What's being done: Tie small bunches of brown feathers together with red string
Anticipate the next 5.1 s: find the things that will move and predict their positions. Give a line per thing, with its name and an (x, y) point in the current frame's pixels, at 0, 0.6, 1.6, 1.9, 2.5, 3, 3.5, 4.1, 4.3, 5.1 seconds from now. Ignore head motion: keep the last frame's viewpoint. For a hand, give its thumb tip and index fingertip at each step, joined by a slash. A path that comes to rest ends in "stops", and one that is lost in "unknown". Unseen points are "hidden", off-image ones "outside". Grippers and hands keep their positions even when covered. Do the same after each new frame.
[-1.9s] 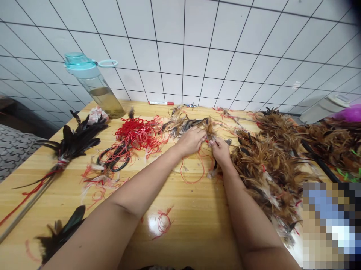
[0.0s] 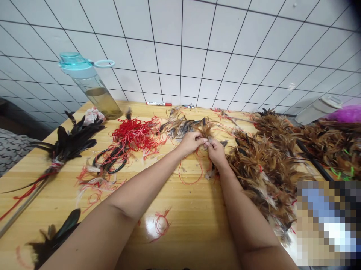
small bunch of brown feathers: (206, 131) (201, 132) (205, 131) (213, 129) (222, 128) (219, 129) (216, 128) (210, 129) stops
left hand: (207, 140)/(204, 143) (204, 140)/(202, 141) (207, 140)/(205, 141) (196, 129)/(197, 126) (189, 135)/(191, 133) (189, 131)/(190, 132) (188, 134)/(190, 135) (208, 139)/(203, 140) stops
right hand: (206, 142)/(205, 147) (203, 145)/(202, 148) (207, 142)/(205, 147) (210, 138)/(210, 144) (218, 136)/(215, 141) (215, 137)/(213, 142) (213, 138)/(211, 143) (209, 139)/(206, 143) (207, 140)/(205, 145) (205, 140)/(208, 148)

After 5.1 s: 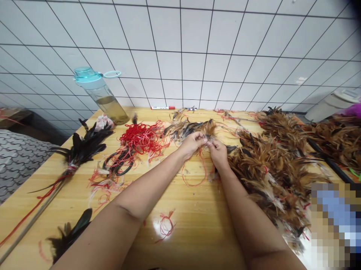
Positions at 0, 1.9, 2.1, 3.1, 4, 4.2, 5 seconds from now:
left hand: (210, 140)/(203, 140) (210, 140)/(208, 139) (204, 136)/(205, 133) (65, 233)/(73, 219) (49, 207)/(58, 196) (80, 194)/(90, 185) (55, 195)/(59, 194)

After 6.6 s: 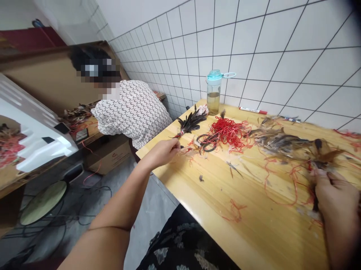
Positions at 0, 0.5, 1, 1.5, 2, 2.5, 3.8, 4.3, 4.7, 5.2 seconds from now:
small bunch of brown feathers: (322, 157) (325, 157) (329, 156) (287, 156) (288, 155) (284, 154) (252, 162) (297, 152) (304, 152) (286, 154)
thin pale pink string: (183, 149) (200, 124) (227, 133) (270, 165) hidden hidden hidden hidden hidden hidden
left hand: (177, 149)/(178, 152) (196, 121)/(198, 124) (223, 128)/(225, 129) (266, 155)/(272, 156) (216, 119)/(214, 116) (206, 123)/(206, 120) (250, 169)/(246, 170) (230, 156)/(229, 158) (205, 134)/(205, 135) (263, 165)/(262, 165)

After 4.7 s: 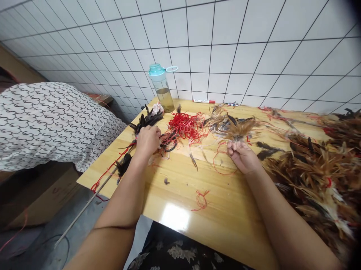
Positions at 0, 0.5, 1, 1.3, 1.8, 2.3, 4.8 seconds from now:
small bunch of brown feathers: (239, 130) (227, 135) (216, 140) (212, 147) (218, 151) (208, 151) (221, 137)
left hand: (161, 133)/(162, 134) (213, 149)/(213, 150) (211, 152)/(209, 156) (215, 159)/(213, 160) (217, 157)/(219, 148) (206, 143)/(205, 146) (211, 155)/(210, 157)
right hand: (233, 142)/(236, 150) (223, 148)/(226, 155) (219, 147)/(216, 153) (223, 154)/(218, 153) (221, 153)/(218, 151) (216, 155)/(213, 157) (218, 147)/(220, 154)

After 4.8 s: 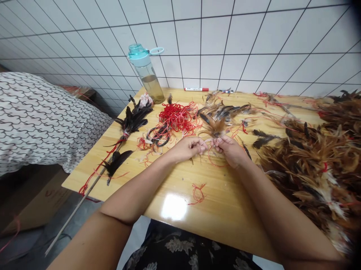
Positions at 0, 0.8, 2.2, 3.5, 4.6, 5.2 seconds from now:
small bunch of brown feathers: (215, 127) (213, 126) (196, 149) (195, 145) (209, 131) (210, 130)
right hand: (214, 138)/(216, 145) (213, 137)/(216, 145) (206, 150)/(206, 157) (204, 147)/(208, 156) (206, 147)/(214, 148) (206, 144)/(211, 145)

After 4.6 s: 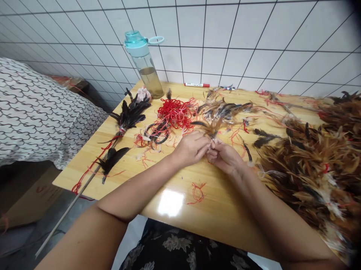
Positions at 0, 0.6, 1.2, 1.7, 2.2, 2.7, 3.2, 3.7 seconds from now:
small bunch of brown feathers: (212, 130) (213, 128) (209, 129) (209, 132) (211, 135) (208, 140) stops
thin pale pink string: (213, 143) (209, 141) (209, 143) (205, 147) (202, 151) (200, 155) (203, 153) (200, 151)
left hand: (210, 146)/(210, 148) (208, 142)/(204, 147) (210, 142)/(207, 139) (207, 143)/(207, 141) (205, 147)/(208, 146) (207, 153)/(204, 152) (208, 149)/(203, 148) (203, 146)/(202, 146)
right hand: (207, 146)/(215, 147) (208, 143)/(212, 144) (205, 143)/(209, 145) (206, 143)/(204, 150) (201, 147)/(199, 154) (199, 154)/(199, 160) (199, 154)/(201, 160) (202, 148)/(203, 152)

